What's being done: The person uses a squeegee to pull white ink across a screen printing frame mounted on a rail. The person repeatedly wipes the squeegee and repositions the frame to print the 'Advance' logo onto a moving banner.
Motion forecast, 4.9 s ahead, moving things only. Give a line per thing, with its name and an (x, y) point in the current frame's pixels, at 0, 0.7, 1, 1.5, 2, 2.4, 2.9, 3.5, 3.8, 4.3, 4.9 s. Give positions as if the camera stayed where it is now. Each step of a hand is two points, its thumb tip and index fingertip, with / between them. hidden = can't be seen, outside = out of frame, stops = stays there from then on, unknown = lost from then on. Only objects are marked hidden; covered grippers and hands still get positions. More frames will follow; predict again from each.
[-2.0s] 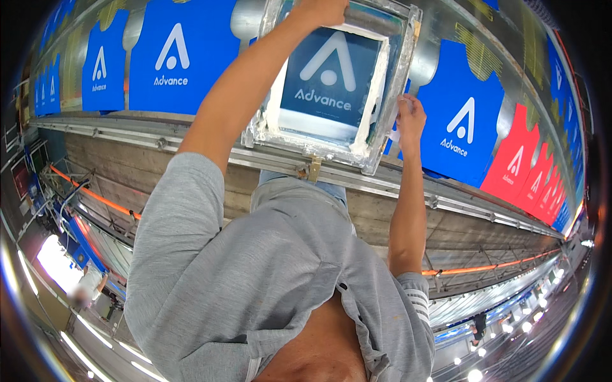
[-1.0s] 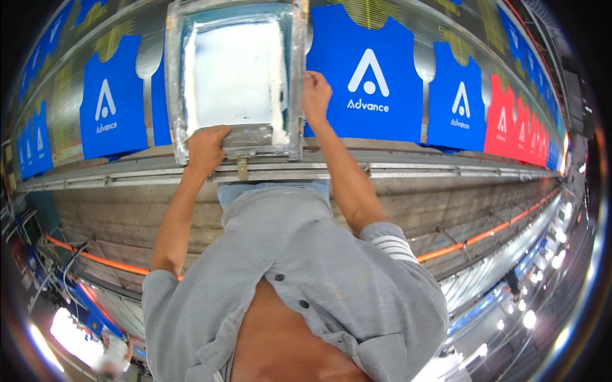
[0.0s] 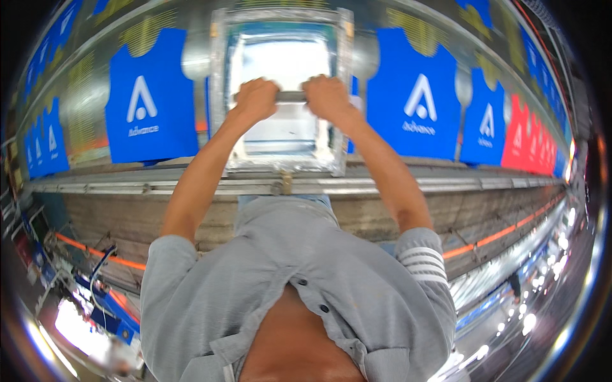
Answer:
metal screen printing frame: (282, 90) (282, 90) (282, 90) (282, 90) (282, 90) (282, 92) (288, 94) (237, 87) (155, 102) (149, 108) (145, 110)
gray squeegee: (290, 96) (284, 123) (284, 109) (287, 70) (279, 144) (290, 126) (287, 52) (239, 150) (160, 156) (152, 153) (152, 70)
left hand: (268, 100)/(275, 94) (256, 126)/(267, 117) (253, 111)/(263, 104) (258, 74)/(267, 66) (268, 150)/(275, 142) (268, 130)/(270, 122) (274, 53)/(279, 46) (226, 157)/(235, 145) (148, 160)/(155, 150) (142, 156)/(148, 148) (136, 79)/(141, 70)
right hand: (307, 100)/(309, 93) (311, 122)/(307, 119) (313, 110)/(311, 106) (313, 70)/(309, 67) (300, 148)/(306, 124) (351, 96)/(357, 92) (356, 98)/(358, 95) (317, 85)/(322, 81) (217, 92)/(221, 90) (205, 90)/(210, 88) (167, 64)/(169, 61)

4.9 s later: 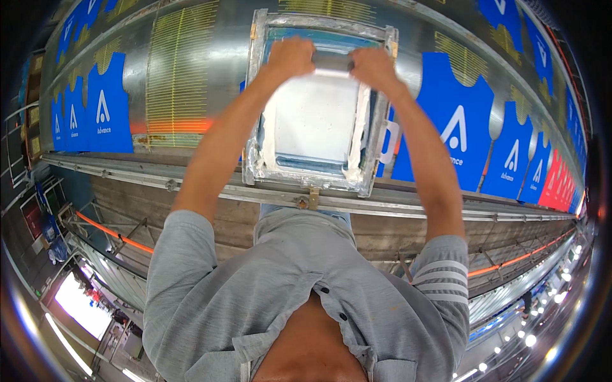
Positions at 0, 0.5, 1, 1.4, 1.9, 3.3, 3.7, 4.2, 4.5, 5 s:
metal screen printing frame: (319, 103) (319, 103) (319, 103) (319, 103) (319, 103) (306, 116) (204, 103) (131, 99) (127, 104) (130, 105)
gray squeegee: (331, 62) (319, 126) (326, 70) (321, 101) (314, 161) (304, 176) (217, 153) (122, 141) (98, 126) (110, 120)
left hand: (305, 63)/(309, 55) (291, 124)/(301, 116) (297, 68)/(306, 62) (293, 100)/(304, 94) (297, 165)/(307, 155) (298, 184)/(301, 174) (215, 160)/(215, 153) (119, 151)/(121, 140) (99, 137)/(100, 134) (111, 136)/(110, 132)
right hand: (358, 65)/(353, 61) (345, 128)/(342, 124) (352, 78)/(353, 69) (350, 105)/(346, 101) (340, 156)/(350, 135) (403, 119)/(406, 118) (296, 89)/(308, 87) (163, 95)/(168, 93) (154, 100)/(159, 98) (153, 101)/(159, 98)

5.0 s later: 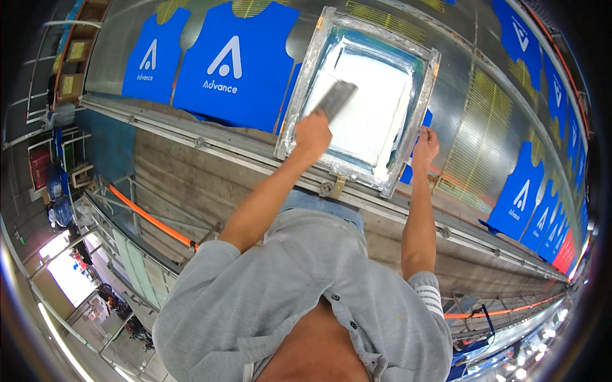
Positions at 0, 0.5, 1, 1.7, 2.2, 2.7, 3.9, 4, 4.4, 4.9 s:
metal screen printing frame: (360, 101) (361, 102) (361, 102) (361, 102) (361, 102) (361, 102) (360, 100) (353, 97) (249, 70) (239, 70)
gray squeegee: (330, 105) (368, 107) (369, 88) (372, 75) (357, 121) (338, 151) (340, 156) (336, 155) (238, 118) (229, 113)
left hand: (322, 127)/(319, 120) (353, 103)/(360, 102) (346, 82)/(354, 80) (351, 68)/(359, 65) (335, 117)/(344, 113) (320, 151)/(328, 142) (323, 161)/(336, 147) (318, 157)/(331, 144) (227, 119)/(235, 111) (220, 114)/(227, 110)
right hand: (424, 128)/(423, 127) (387, 114)/(386, 111) (390, 96)/(387, 93) (395, 85)/(392, 81) (377, 129)/(377, 125) (393, 143)/(408, 130) (425, 121)/(428, 123) (423, 120)/(425, 121) (322, 82)/(325, 80) (312, 78)/(316, 79)

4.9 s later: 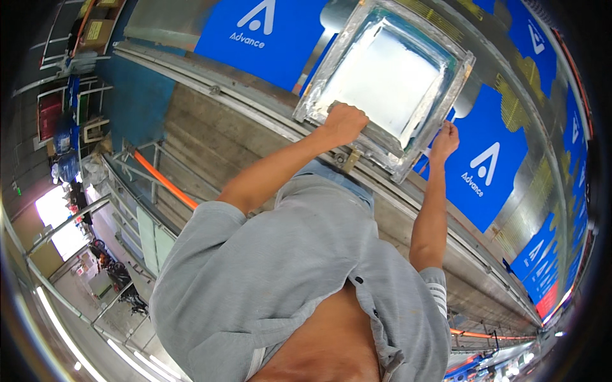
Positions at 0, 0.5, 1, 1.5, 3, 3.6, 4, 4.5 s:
metal screen printing frame: (386, 84) (390, 85) (390, 85) (390, 85) (390, 85) (393, 85) (390, 88) (310, 36)
gray squeegee: (365, 129) (391, 93) (410, 60) (372, 118) (372, 124) (417, 37) (363, 124) (286, 84)
left hand: (355, 126)/(362, 123) (376, 87)/(381, 87) (389, 47)/(394, 48) (353, 103)/(360, 103) (353, 119)/(360, 115) (405, 33)/(413, 33) (350, 123)/(366, 116) (271, 84)/(285, 77)
right hand: (447, 123)/(445, 122) (418, 98)/(417, 97) (430, 74)/(429, 67) (393, 133)/(393, 125) (439, 127)/(452, 127) (442, 131)/(444, 129) (446, 124)/(448, 125) (386, 73)/(387, 72)

